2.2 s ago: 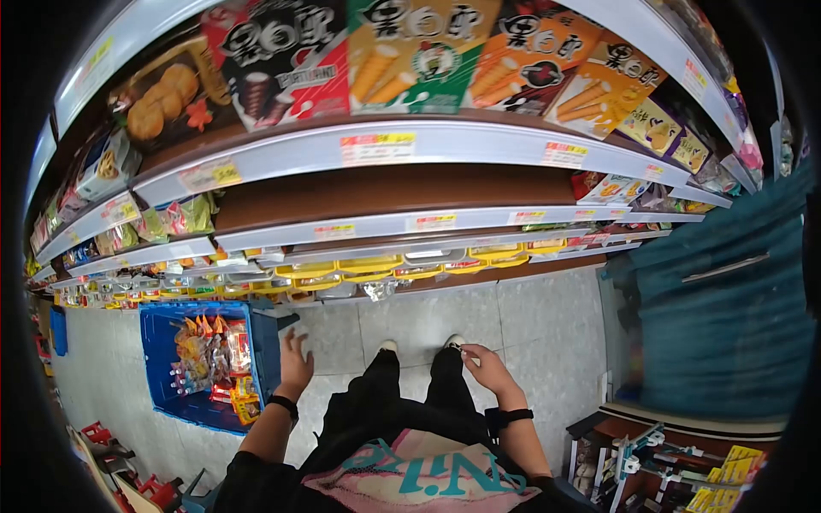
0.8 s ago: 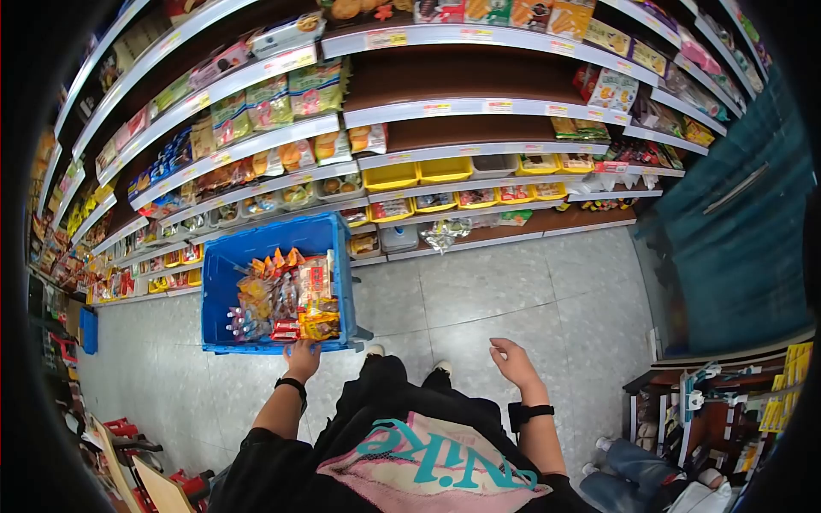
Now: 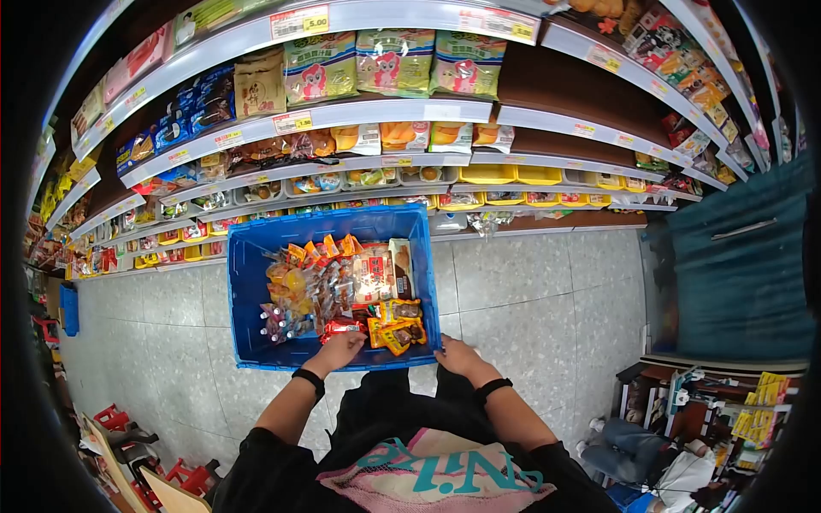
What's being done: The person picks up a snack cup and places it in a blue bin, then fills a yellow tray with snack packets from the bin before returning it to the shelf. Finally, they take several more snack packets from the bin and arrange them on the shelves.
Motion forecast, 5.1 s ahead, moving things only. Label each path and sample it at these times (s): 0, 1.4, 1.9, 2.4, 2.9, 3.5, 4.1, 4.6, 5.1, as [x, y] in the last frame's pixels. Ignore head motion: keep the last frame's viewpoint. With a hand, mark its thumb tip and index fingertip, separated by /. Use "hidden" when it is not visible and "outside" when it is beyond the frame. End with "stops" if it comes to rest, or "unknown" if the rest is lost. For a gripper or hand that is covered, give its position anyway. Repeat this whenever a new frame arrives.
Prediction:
red rice cracker bag: [373, 273] [373, 273] [374, 273] [378, 271] [372, 265] [312, 249] [427, 287] [578, 332] [610, 303]
left hand: [362, 343]/[364, 337] [367, 280]/[344, 278] [371, 276]/[343, 269] [375, 272]/[354, 272] [367, 274]/[351, 275] [297, 274]/[287, 275] [381, 301]/[382, 285] [546, 325]/[534, 310] [589, 305]/[569, 285]
right hand: [435, 353]/[441, 337] [432, 353]/[444, 333] [433, 352]/[445, 333] [431, 353]/[445, 333] [431, 354]/[445, 334] [432, 353]/[443, 336] [493, 315]/[489, 302] [577, 357]/[566, 337] [607, 327]/[602, 315]

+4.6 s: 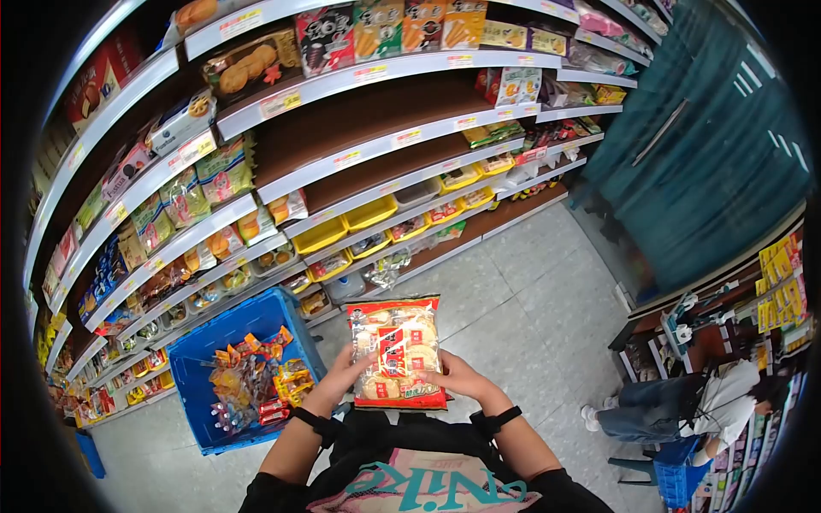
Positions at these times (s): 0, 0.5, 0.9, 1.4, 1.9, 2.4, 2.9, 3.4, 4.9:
red rice cracker bag: [396, 353] [438, 311] [451, 230] [446, 176] [434, 166] [448, 156] [460, 147] hidden [451, 150]
left hand: [372, 355]/[370, 344] [428, 318]/[409, 306] [442, 238]/[440, 235] [436, 178]/[429, 178] [408, 156]/[404, 158] [403, 166]/[398, 164] [451, 149]/[436, 146] [429, 152]/[418, 144] [441, 166]/[427, 145]
right hand: [420, 377]/[419, 358] [463, 332]/[466, 319] [476, 247]/[478, 242] [472, 184]/[476, 185] [484, 174]/[483, 170] [511, 186]/[506, 184] [509, 186]/[505, 185] [515, 189]/[511, 189] [519, 199]/[515, 199]

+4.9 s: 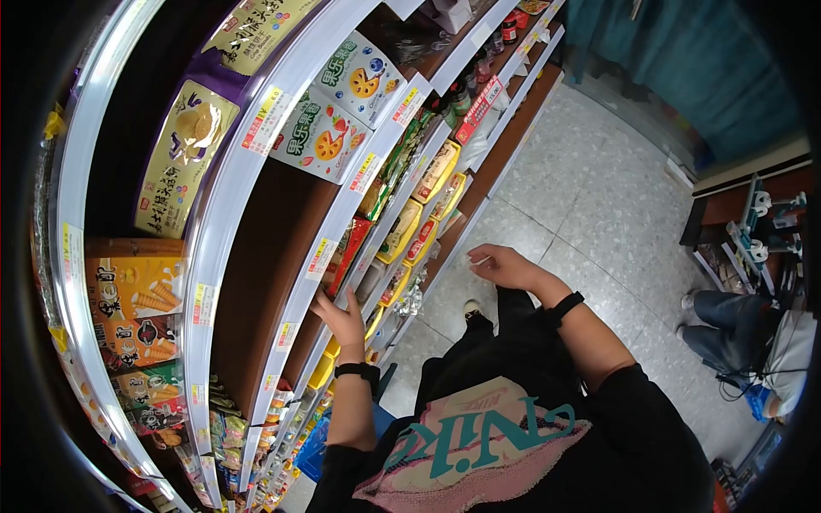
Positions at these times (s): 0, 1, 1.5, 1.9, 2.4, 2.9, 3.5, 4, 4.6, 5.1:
left hand: [350, 290]/[315, 283] [399, 387]/[395, 379] [407, 422]/[403, 416] [409, 440]/[406, 434] [408, 473]/[406, 467] [384, 485]/[383, 480] [370, 495]/[371, 492] [371, 496]/[372, 492] stops
right hand: [473, 271]/[470, 257] [465, 334]/[466, 313] [458, 408]/[463, 387] [467, 444]/[470, 423] [493, 476]/[495, 460] [434, 490]/[435, 475] [404, 488]/[400, 472] [407, 488]/[407, 474] stops

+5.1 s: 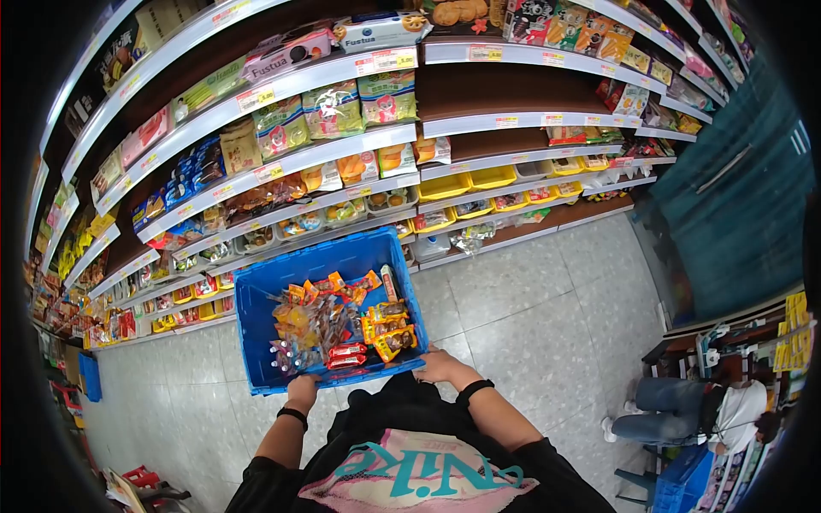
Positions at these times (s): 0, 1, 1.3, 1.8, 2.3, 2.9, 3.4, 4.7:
left hand: [317, 388]/[319, 381] [318, 388]/[319, 381] [317, 387]/[320, 381] [317, 387]/[320, 381] [317, 387]/[320, 381] [349, 360]/[350, 349] [372, 336]/[361, 320] [377, 314]/[375, 316]

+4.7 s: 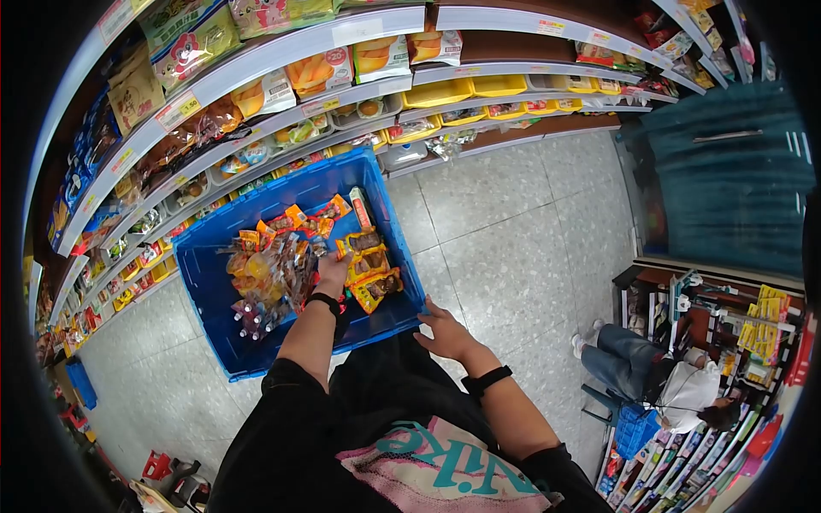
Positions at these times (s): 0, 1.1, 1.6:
bunch of yellow snack packets: [368, 269] [371, 282] [368, 286]
left hand: [351, 255]/[349, 255] [357, 291]/[351, 289] [357, 295]/[346, 295]

